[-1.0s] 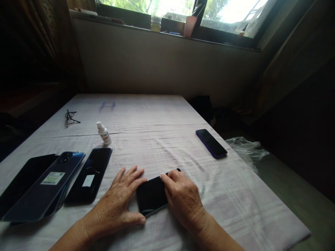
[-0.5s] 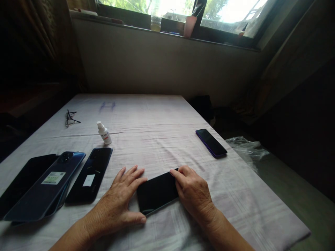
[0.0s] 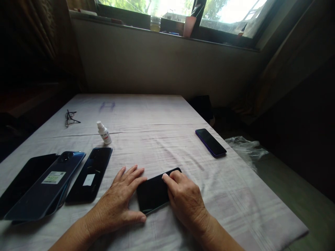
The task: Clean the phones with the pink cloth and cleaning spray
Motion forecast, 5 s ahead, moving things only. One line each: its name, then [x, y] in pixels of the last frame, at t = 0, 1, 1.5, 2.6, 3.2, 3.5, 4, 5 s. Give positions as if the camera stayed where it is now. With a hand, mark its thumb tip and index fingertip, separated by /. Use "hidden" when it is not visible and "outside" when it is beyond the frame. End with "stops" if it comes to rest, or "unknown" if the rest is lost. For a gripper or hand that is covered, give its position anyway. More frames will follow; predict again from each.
black smartphone with gray-green rim: [159, 191] [160, 191] [161, 190] [162, 190] [163, 190] [162, 189] [161, 188] [154, 186]
small pink cloth: [164, 176] [173, 176] [171, 180] [183, 182] [168, 198] [183, 192] [178, 175] [174, 174]
left hand: [145, 219]/[148, 180] [145, 219]/[148, 180] [145, 220]/[148, 180] [145, 220]/[147, 180] [142, 217]/[147, 180] [138, 210]/[147, 177] [137, 210]/[148, 176] [137, 199]/[140, 170]
right hand: [170, 181]/[163, 177] [179, 181]/[171, 177] [178, 185]/[170, 180] [190, 188]/[180, 181] [176, 203]/[166, 199] [192, 197]/[179, 192] [185, 178]/[175, 176] [181, 175]/[172, 178]

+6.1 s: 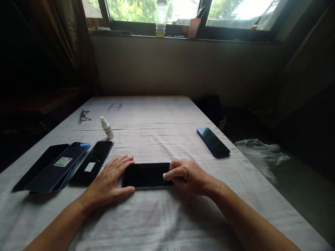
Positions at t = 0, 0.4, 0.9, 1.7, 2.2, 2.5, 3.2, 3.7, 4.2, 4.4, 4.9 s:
small pink cloth: [165, 176] [163, 179] [161, 185] [166, 176] [168, 170] [160, 174] [167, 168] [170, 165] [169, 166] stops
left hand: [131, 186]/[135, 162] [131, 186]/[135, 163] [131, 187]/[134, 162] [126, 185]/[133, 162] [132, 194]/[132, 168] [134, 203]/[132, 170] [131, 201]/[132, 176] [129, 201]/[132, 176] [130, 198]/[133, 175] [126, 180]/[128, 168] [118, 144]/[126, 146]
right hand: [171, 177]/[163, 181] [169, 179]/[161, 183] [170, 183]/[159, 187] [172, 181]/[162, 177] [173, 175]/[164, 172] [165, 177]/[158, 176] [172, 172]/[165, 170] [175, 171]/[166, 167] [175, 170]/[167, 166] [173, 170]/[167, 167] [171, 172]/[165, 168]

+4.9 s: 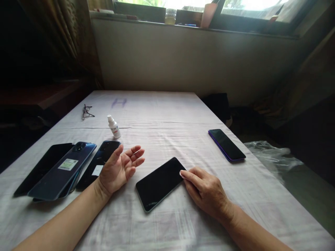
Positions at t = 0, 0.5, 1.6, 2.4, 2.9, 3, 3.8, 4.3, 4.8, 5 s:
small pink cloth: [182, 174] [181, 172] [176, 178] [177, 178] [177, 178] [174, 181] [184, 169] [179, 173] [176, 177] [182, 169]
left hand: [128, 146]/[136, 148] [146, 201]/[145, 170] [146, 205]/[152, 174] unknown
right hand: [186, 178]/[180, 174] [185, 176]/[179, 175] [183, 182]/[175, 178] [184, 182]/[176, 178] [183, 182]/[175, 178] [181, 185]/[173, 180] [188, 174]/[182, 170] [185, 177]/[177, 173] [182, 181]/[174, 176] [186, 174]/[180, 170]

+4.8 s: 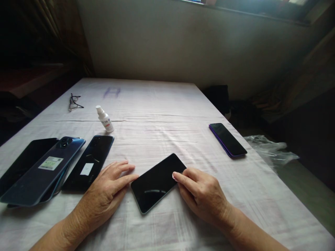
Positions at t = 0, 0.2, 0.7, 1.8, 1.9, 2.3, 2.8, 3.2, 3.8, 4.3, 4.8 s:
small pink cloth: [175, 175] [182, 166] [174, 165] [173, 164] [170, 165] [175, 156] [173, 155] [165, 160] [176, 175] [171, 166] [180, 176]
left hand: [125, 181]/[139, 176] [125, 182]/[139, 177] [125, 184]/[139, 178] [125, 187]/[140, 180] [125, 188]/[141, 181] [126, 188]/[141, 180] [125, 187]/[140, 180] [125, 186]/[141, 181] [125, 188]/[141, 181] [128, 188]/[142, 181] [137, 202]/[143, 179]
right hand: [182, 179]/[174, 174] [187, 171]/[179, 168] [181, 170]/[174, 169] [181, 168]/[172, 164] [181, 169]/[170, 164] [183, 162]/[173, 156] [181, 158]/[172, 154] [173, 162]/[165, 160] [187, 175]/[174, 177] [184, 169]/[170, 167] [191, 181]/[177, 175]

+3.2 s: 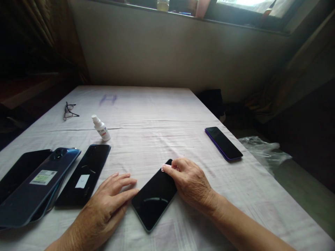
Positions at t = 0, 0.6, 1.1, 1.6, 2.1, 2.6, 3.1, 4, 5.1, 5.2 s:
black smartphone with gray-green rim: [157, 195] [158, 194] [158, 194] [159, 194] [160, 194] [160, 193] [159, 186] stops
small pink cloth: [164, 168] [175, 182] [170, 173] [179, 184] [180, 185] [173, 192] [169, 183] [171, 175] [161, 181] [161, 183]
left hand: [124, 198]/[140, 191] [124, 199]/[139, 191] [126, 200]/[141, 191] [136, 214]/[142, 189] [138, 212]/[142, 190] [140, 215]/[146, 187] [145, 211]/[146, 184] [130, 199]/[140, 188] stops
right hand: [171, 169]/[163, 168] [186, 183]/[173, 185] [182, 177]/[168, 175] [190, 189]/[176, 183] [191, 193]/[177, 186] [185, 197]/[171, 191] [178, 188]/[168, 182] [179, 178]/[170, 174] [169, 187]/[161, 182] [168, 188]/[160, 184]

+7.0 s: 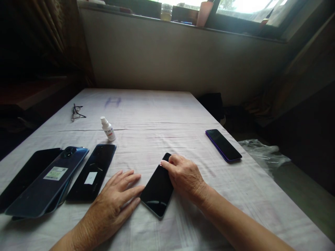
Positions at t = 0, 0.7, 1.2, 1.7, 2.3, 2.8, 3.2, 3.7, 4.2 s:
small pink cloth: [162, 163] [164, 171] [170, 178] [168, 201] [169, 202] [167, 185] [167, 199] [165, 198] [163, 182]
left hand: [137, 197]/[145, 188] [136, 197]/[145, 188] [138, 200]/[148, 194] [138, 201]/[149, 194] [140, 207]/[148, 201] [150, 208]/[154, 193] [147, 210]/[155, 187] [145, 208]/[156, 186] [144, 208]/[156, 186]
right hand: [168, 165]/[161, 165] [174, 175]/[162, 172] [179, 183]/[167, 179] [179, 206]/[165, 201] [180, 206]/[166, 204] [178, 188]/[165, 186] [178, 200]/[164, 198] [175, 203]/[163, 201] [170, 189]/[161, 186]

